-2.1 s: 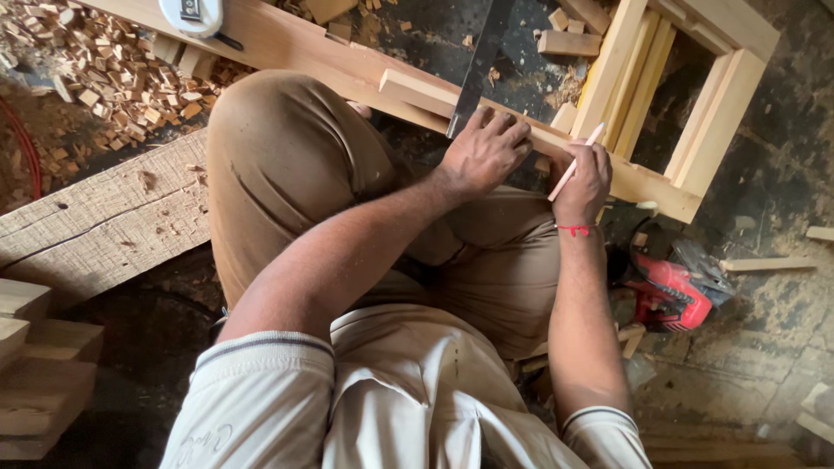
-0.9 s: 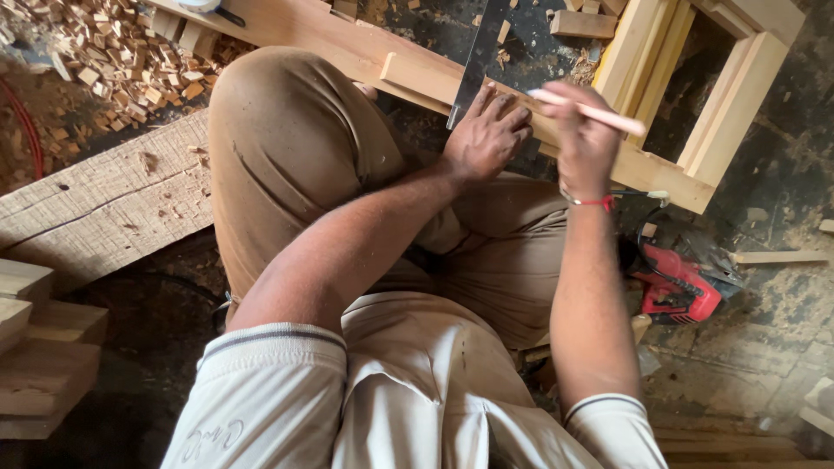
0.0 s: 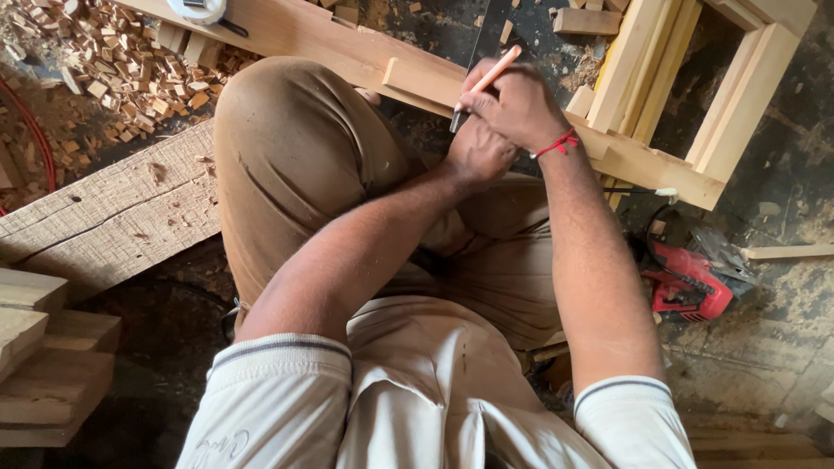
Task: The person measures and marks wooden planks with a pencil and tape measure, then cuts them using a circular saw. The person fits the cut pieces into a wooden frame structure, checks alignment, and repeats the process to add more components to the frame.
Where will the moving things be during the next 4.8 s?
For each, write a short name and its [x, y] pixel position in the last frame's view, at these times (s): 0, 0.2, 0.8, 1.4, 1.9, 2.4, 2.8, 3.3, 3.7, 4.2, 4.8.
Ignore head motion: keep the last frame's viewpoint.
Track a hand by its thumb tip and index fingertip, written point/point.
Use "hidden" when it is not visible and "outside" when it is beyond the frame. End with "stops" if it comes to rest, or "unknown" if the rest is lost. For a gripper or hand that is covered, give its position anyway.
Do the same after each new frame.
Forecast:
pencil: [489, 78] [499, 70] [497, 71] [490, 54] [602, 157] [573, 321] [620, 362] [537, 331] [605, 323] [591, 243] [575, 259]
metal try square: [486, 42] [487, 42] [488, 40] [493, 23] [506, 44] [581, 277] [678, 313] [582, 397] [544, 368] stops
pale wooden strip: [443, 89] [442, 89] [442, 89] [439, 92] [497, 107] [497, 107] [550, 126] [649, 106] [572, 103] [689, 181] [562, 104]
left hand: [511, 144]/[512, 140] [513, 144]/[517, 133] [510, 145]/[516, 131] [509, 146]/[509, 139] [536, 151]/[549, 124] [598, 285]/[608, 265] [522, 142]/[541, 102] [587, 138]/[568, 87] [532, 90]/[519, 85] [562, 215]/[575, 174] [494, 119]/[499, 66]
right hand: [464, 96]/[469, 95] [466, 89]/[472, 86] [467, 93]/[472, 90] [469, 72]/[475, 73] [575, 114]/[572, 108] [546, 314]/[572, 302] [631, 332]/[643, 330] [551, 327]/[559, 321] [636, 304]/[646, 296] [608, 236]/[645, 220] [597, 279]/[600, 264]

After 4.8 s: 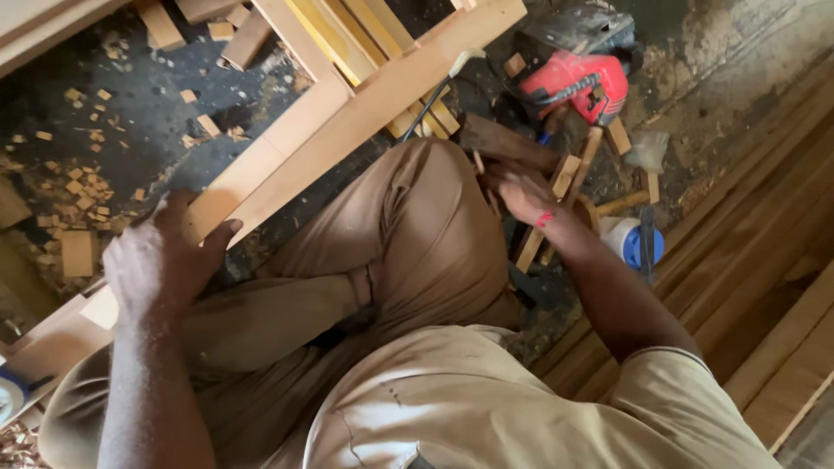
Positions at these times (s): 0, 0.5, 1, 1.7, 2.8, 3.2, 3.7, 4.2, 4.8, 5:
pale wooden strip: [241, 180] [225, 157] [147, 214] [106, 222] [30, 272] [43, 265] [46, 281] [58, 270] [79, 278] [71, 264]
red circular saw: [580, 72] [582, 60] [580, 85] [439, 27] [263, 128] [255, 123] [248, 121] [244, 134] [222, 32] [250, 62]
left hand: [238, 224]/[189, 195] [228, 207]/[170, 186] [201, 211]/[148, 193] [149, 196]/[131, 171] [134, 192]/[111, 180] [125, 189]/[120, 176] [136, 193]/[134, 195] [131, 185]/[142, 190] [159, 197]/[148, 177] [156, 184]/[129, 175]
right hand: [491, 182]/[481, 170] [630, 96]/[601, 78] outside [482, 54]/[487, 26] [301, 201]/[299, 159] [295, 197]/[298, 155] [286, 194]/[290, 158] [280, 211]/[278, 153] [233, 82]/[226, 21] [291, 155]/[285, 67]

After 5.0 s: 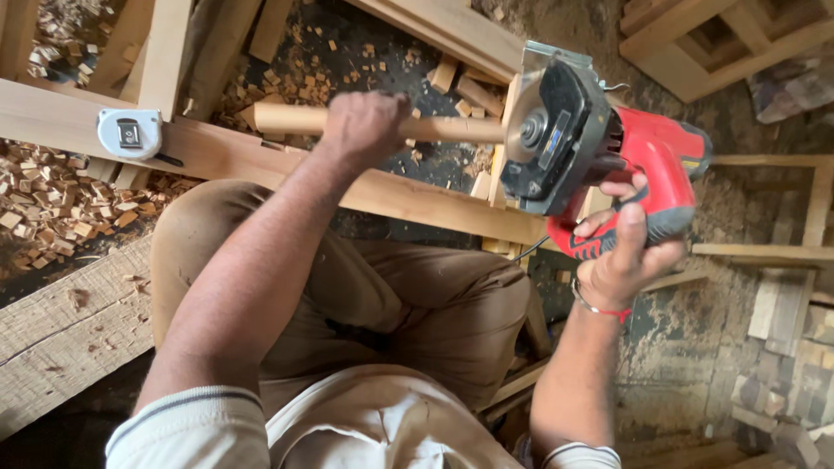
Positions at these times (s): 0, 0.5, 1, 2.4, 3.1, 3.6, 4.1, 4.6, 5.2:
pale wooden strip: [391, 125] [376, 110] [368, 112] [370, 116] [359, 122] [354, 128] [324, 98] [273, 83] [260, 68]
red circular saw: [599, 150] [551, 172] [544, 167] [542, 162] [551, 145] [653, 245] [610, 296] [590, 305] [585, 318]
left hand: [397, 124]/[389, 105] [389, 128]/[383, 98] [387, 130]/[382, 95] [393, 135]/[377, 110] [393, 137]/[392, 120] [386, 157]/[381, 120] [339, 114]/[348, 82] [333, 46]/[286, 5] [301, 14]/outside
right hand: [634, 209]/[648, 174] [575, 235]/[589, 202] [569, 229]/[580, 200] [566, 217]/[571, 200] [586, 196]/[602, 160] [704, 308]/[681, 287] [637, 351]/[629, 338] [598, 335]/[594, 327] [611, 337]/[599, 315]

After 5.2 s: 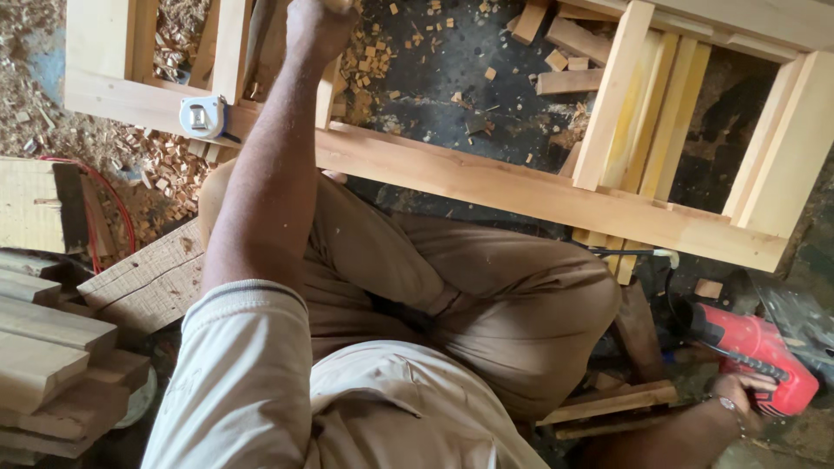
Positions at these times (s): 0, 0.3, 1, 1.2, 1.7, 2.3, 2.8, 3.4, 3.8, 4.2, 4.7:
pale wooden strip: [330, 68] [332, 71] [339, 69] [343, 52] [347, 34] [337, 24] [345, 25] [330, 31] stops
red circular saw: [762, 349] [754, 353] [737, 342] [766, 306] stops
wooden strip with brown grain: [606, 403] [606, 403] [606, 403] [606, 403] [606, 403] [606, 403] [606, 403] [606, 403] [606, 403] [645, 349] [662, 278]
left hand: [351, 10]/[329, 0] [353, 12]/[334, 1] [365, 34]/[349, 20] [349, 73]/[338, 74] [357, 83]/[346, 78] [341, 104]/[334, 94] [346, 104]/[337, 90] [339, 86]/[331, 75] [325, 107]/[319, 86] [334, 104]/[330, 75] [428, 209]/[449, 178]
right hand: [805, 388]/[787, 350] [790, 399]/[771, 355] [785, 369]/[776, 360] [692, 334]/[717, 334] [567, 262]/[584, 256] [553, 256]/[569, 250] [553, 254]/[570, 244] [572, 234]/[584, 227] [676, 307]/[681, 304] [617, 343]/[631, 362] [609, 300]/[636, 276]

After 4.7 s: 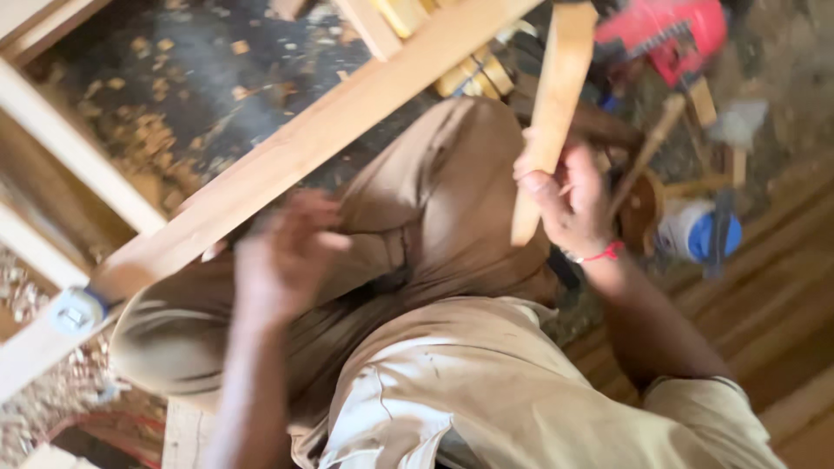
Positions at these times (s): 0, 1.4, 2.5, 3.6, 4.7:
wooden strip with brown grain: [554, 120] [404, 153] [238, 263] [245, 272] [299, 204]
left hand: [333, 241]/[322, 202] [409, 280]/[424, 245] [366, 263]/[364, 237] [295, 249]/[309, 251] [222, 242]/[198, 227]
right hand: [531, 176]/[535, 134] [421, 177]/[413, 143] [398, 264]/[392, 214] [404, 252]/[394, 221] [469, 147]/[463, 102]

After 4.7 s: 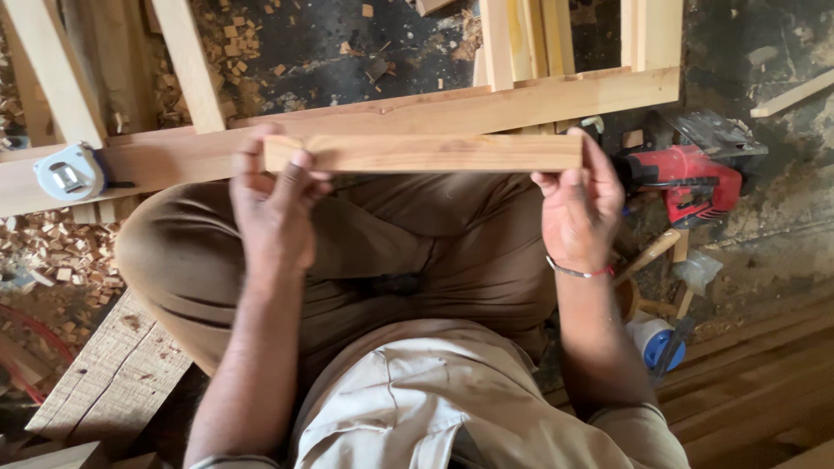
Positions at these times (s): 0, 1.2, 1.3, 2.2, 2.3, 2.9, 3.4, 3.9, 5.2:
pencil: hidden hidden hidden hidden hidden [660, 154] [419, 164] [535, 93] [427, 100]
wooden strip with brown grain: [424, 152] [402, 114] [406, 108] stops
white tape measure: [69, 175] [69, 175] [69, 175] [69, 175] [69, 175] [80, 102] [372, 194] [255, 130] [280, 126]
left hand: [300, 156]/[277, 132] [280, 137]/[266, 112] [299, 140]/[284, 117] [196, 149]/[181, 110] [149, 136]/[114, 89] [116, 103]/[83, 75] [390, 219]/[364, 175] [283, 131]/[261, 120] [288, 126]/[293, 117]
right hand: [572, 171]/[576, 130] [512, 106]/[515, 79] [513, 108]/[516, 91] [576, 209]/[578, 201] [570, 208]/[572, 201] [676, 140]/[649, 131] [392, 189]/[392, 167] [508, 83]/[518, 75] [405, 93]/[392, 91]

